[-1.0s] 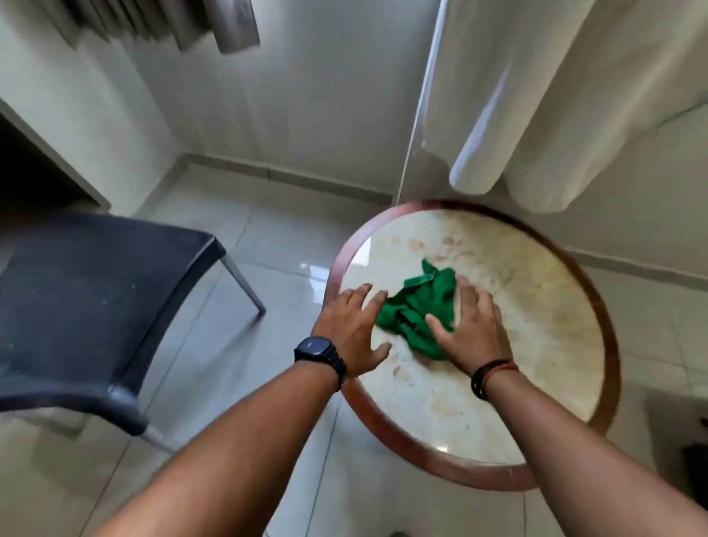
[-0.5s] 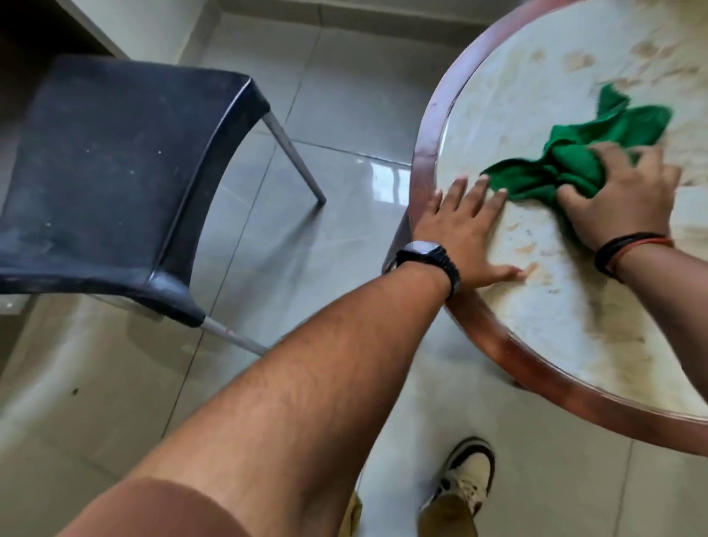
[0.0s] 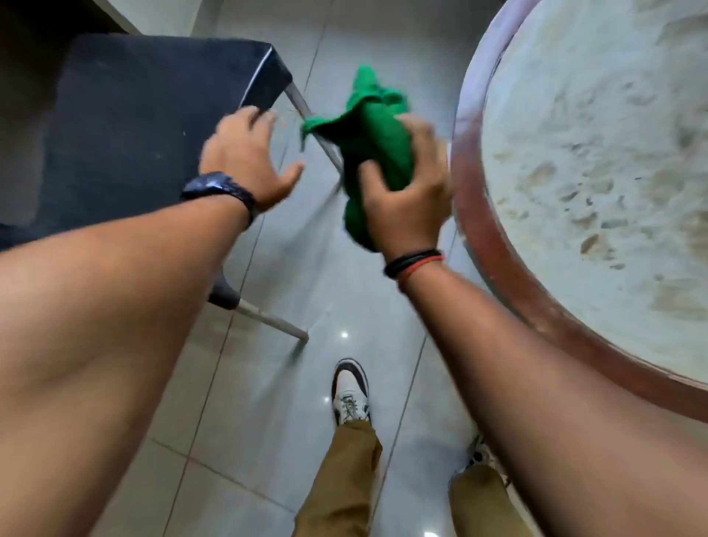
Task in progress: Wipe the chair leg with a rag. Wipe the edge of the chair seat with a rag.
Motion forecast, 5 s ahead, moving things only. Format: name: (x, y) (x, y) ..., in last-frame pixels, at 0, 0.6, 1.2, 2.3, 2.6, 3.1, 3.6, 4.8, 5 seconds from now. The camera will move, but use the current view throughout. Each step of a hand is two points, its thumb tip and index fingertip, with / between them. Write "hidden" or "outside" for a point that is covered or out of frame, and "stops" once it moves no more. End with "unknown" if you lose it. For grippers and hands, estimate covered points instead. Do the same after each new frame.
green rag: (371, 144) (254, 300) (264, 319) (243, 294) (240, 290) (253, 310) (257, 312) (317, 103) (293, 75)
left hand: (301, 161)/(269, 109) (241, 190)/(196, 152) (260, 209)/(203, 152) (256, 209)/(201, 152) (257, 209)/(202, 154) (256, 210)/(199, 153) (255, 213)/(199, 154) (282, 85)/(256, 34) (282, 92)/(255, 31)
right hand: (371, 166)/(392, 130) (244, 284)/(254, 273) (267, 293)/(264, 300) (248, 292)/(240, 297) (240, 290)/(236, 291) (260, 297)/(255, 304) (258, 297)/(254, 305) (331, 83)/(326, 88) (298, 73)/(291, 76)

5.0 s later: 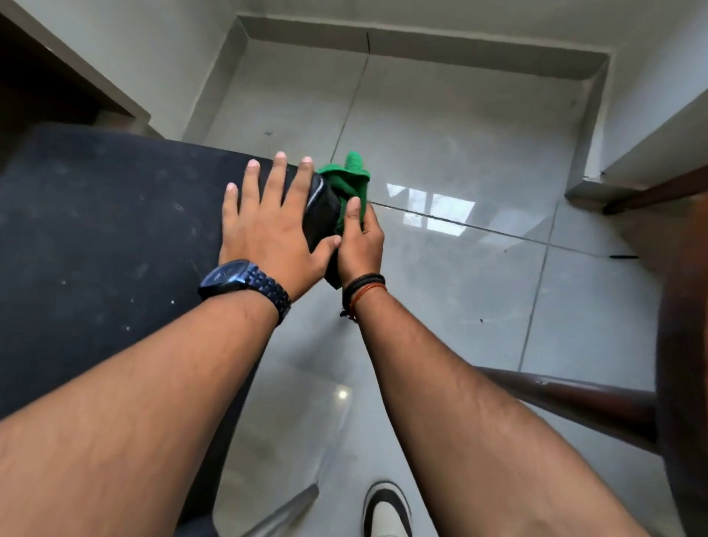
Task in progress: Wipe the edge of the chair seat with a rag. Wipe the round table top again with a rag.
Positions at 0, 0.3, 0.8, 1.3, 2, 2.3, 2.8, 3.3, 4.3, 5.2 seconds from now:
green rag: (345, 199) (356, 242) (351, 225) (354, 235) (353, 184) (356, 204) (359, 203) (349, 208) (384, 224) outside
left hand: (335, 234)/(303, 155) (333, 238)/(308, 153) (327, 238)/(308, 151) (324, 237)/(310, 151) (329, 232)/(307, 153) (328, 236)/(305, 156) (326, 239)/(305, 155) (333, 243)/(306, 152) (340, 233)/(305, 155) outside
right hand: (353, 198)/(340, 197) (365, 222)/(353, 231) (353, 209)/(338, 218) (359, 214)/(351, 222) (348, 215)/(356, 203) (341, 212)/(350, 195) (357, 209)/(355, 201) (360, 204)/(348, 206) (366, 224)/(374, 215) outside

